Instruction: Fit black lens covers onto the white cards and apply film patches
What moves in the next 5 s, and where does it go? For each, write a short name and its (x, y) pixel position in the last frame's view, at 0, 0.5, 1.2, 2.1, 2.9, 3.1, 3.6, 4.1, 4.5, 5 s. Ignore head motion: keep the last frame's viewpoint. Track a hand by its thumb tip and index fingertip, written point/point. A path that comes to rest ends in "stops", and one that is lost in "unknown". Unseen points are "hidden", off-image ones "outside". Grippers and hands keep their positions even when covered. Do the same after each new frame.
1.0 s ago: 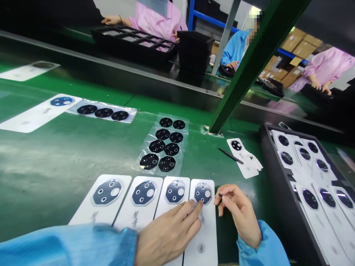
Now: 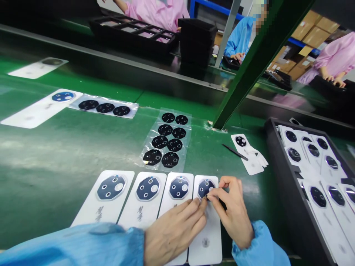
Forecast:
small black film patch: (206, 194) (206, 197) (208, 197) (220, 180) (218, 185) (213, 191) (207, 195) (209, 195) (206, 196) (206, 195)
right hand: (215, 194)/(209, 197) (215, 191)/(209, 197) (216, 191)/(209, 196) (227, 180)/(221, 182) (221, 188)/(219, 189) (215, 193)/(214, 190) (212, 192)/(210, 198) (215, 192)/(210, 197) stops

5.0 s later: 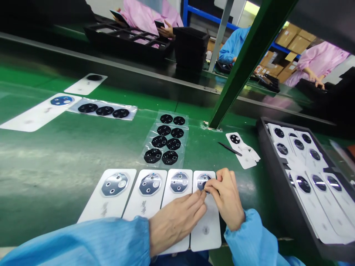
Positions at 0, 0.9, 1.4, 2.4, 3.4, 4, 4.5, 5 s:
small black film patch: (204, 188) (218, 172) (219, 179) (200, 182) (201, 185) (201, 183) (201, 184) (232, 185)
left hand: (198, 210)/(202, 206) (194, 211)/(202, 205) (190, 205)/(199, 196) (190, 203)/(197, 199) (192, 204)/(197, 199) (191, 203)/(197, 200) (191, 204)/(198, 199) (191, 230)/(199, 217)
right hand: (213, 183)/(206, 190) (226, 174)/(219, 173) (222, 178)/(218, 173) (208, 179)/(201, 184) (207, 178)/(203, 187) (208, 178)/(204, 187) (207, 177)/(204, 185) (233, 168)/(233, 174)

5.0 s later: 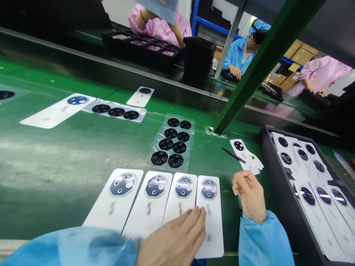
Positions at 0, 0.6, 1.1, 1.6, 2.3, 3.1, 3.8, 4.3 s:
small black film patch: (237, 191) (231, 179) (227, 176) (199, 186) (181, 193) (181, 194) (181, 194) (198, 179)
left hand: (196, 234)/(203, 222) (169, 219)/(179, 212) (166, 217)/(178, 212) (167, 217)/(177, 211) (170, 218)/(179, 211) (170, 216)/(179, 211) (169, 217)/(178, 211) (163, 209)/(174, 203)
right hand: (238, 175)/(238, 180) (237, 174)/(234, 176) (229, 177)/(229, 172) (200, 187)/(201, 185) (190, 189)/(183, 194) (190, 186)/(183, 195) (188, 186)/(183, 195) (194, 178)/(195, 179)

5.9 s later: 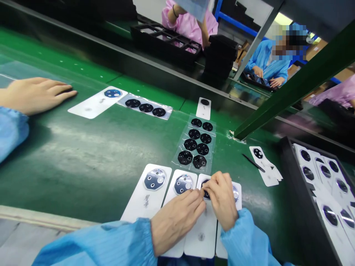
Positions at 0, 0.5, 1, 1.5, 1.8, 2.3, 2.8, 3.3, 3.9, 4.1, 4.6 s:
small black film patch: (204, 189) (204, 189) (228, 176) (218, 203) (208, 197) (196, 192) (179, 193) stops
left hand: (195, 208)/(199, 205) (194, 208)/(199, 206) (192, 209)/(201, 203) (166, 223)/(175, 219) (166, 212)/(175, 211) (165, 213)/(177, 207) (170, 213)/(176, 211) (170, 213)/(174, 214) stops
right hand: (209, 184)/(204, 191) (209, 184)/(204, 191) (227, 178)/(223, 178) (222, 200)/(219, 200) (209, 196)/(207, 192) (196, 194)/(195, 192) (188, 191)/(180, 194) (189, 187)/(181, 192) (189, 187)/(182, 192) (189, 187)/(182, 193) (190, 187)/(182, 195)

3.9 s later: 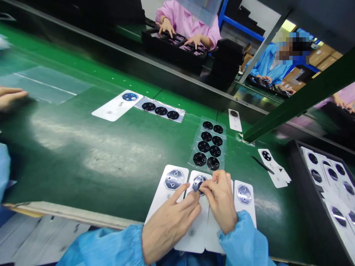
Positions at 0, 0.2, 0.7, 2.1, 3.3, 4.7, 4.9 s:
small black film patch: (200, 189) (199, 190) (200, 189) (224, 188) (196, 183) (200, 181) (227, 180)
left hand: (194, 209)/(197, 210) (194, 209)/(196, 211) (194, 209)/(197, 211) (188, 196)/(189, 200) (188, 198)/(190, 199) (189, 197)/(191, 200) (185, 197)/(189, 203)
right hand: (208, 186)/(202, 190) (208, 186)/(202, 192) (209, 186)/(202, 193) (224, 184)/(225, 189) (203, 179)/(198, 184) (207, 175)/(204, 181) (230, 177)/(227, 179)

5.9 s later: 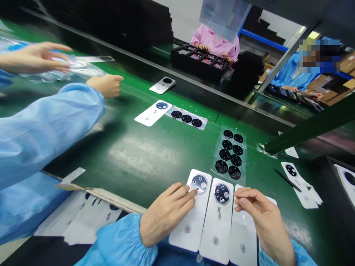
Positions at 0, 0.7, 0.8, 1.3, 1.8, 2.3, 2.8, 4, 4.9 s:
small black film patch: (236, 197) (208, 190) (201, 189) (200, 188) (203, 186) (198, 187) (198, 186) (234, 178) (229, 180)
left hand: (189, 201)/(194, 203) (190, 203)/(193, 204) (190, 203)/(193, 205) (190, 203)/(192, 205) (191, 205)/(192, 205) (192, 204)/(192, 206) (192, 203)/(192, 206) (190, 202)/(194, 204) (188, 194)/(191, 195)
right hand: (241, 198)/(237, 197) (210, 191)/(209, 192) (206, 190)/(203, 189) (205, 186)/(201, 189) (205, 182)/(201, 186) (204, 183)/(199, 189) (204, 183)/(199, 190) (238, 177)/(231, 176) (234, 183)/(228, 178)

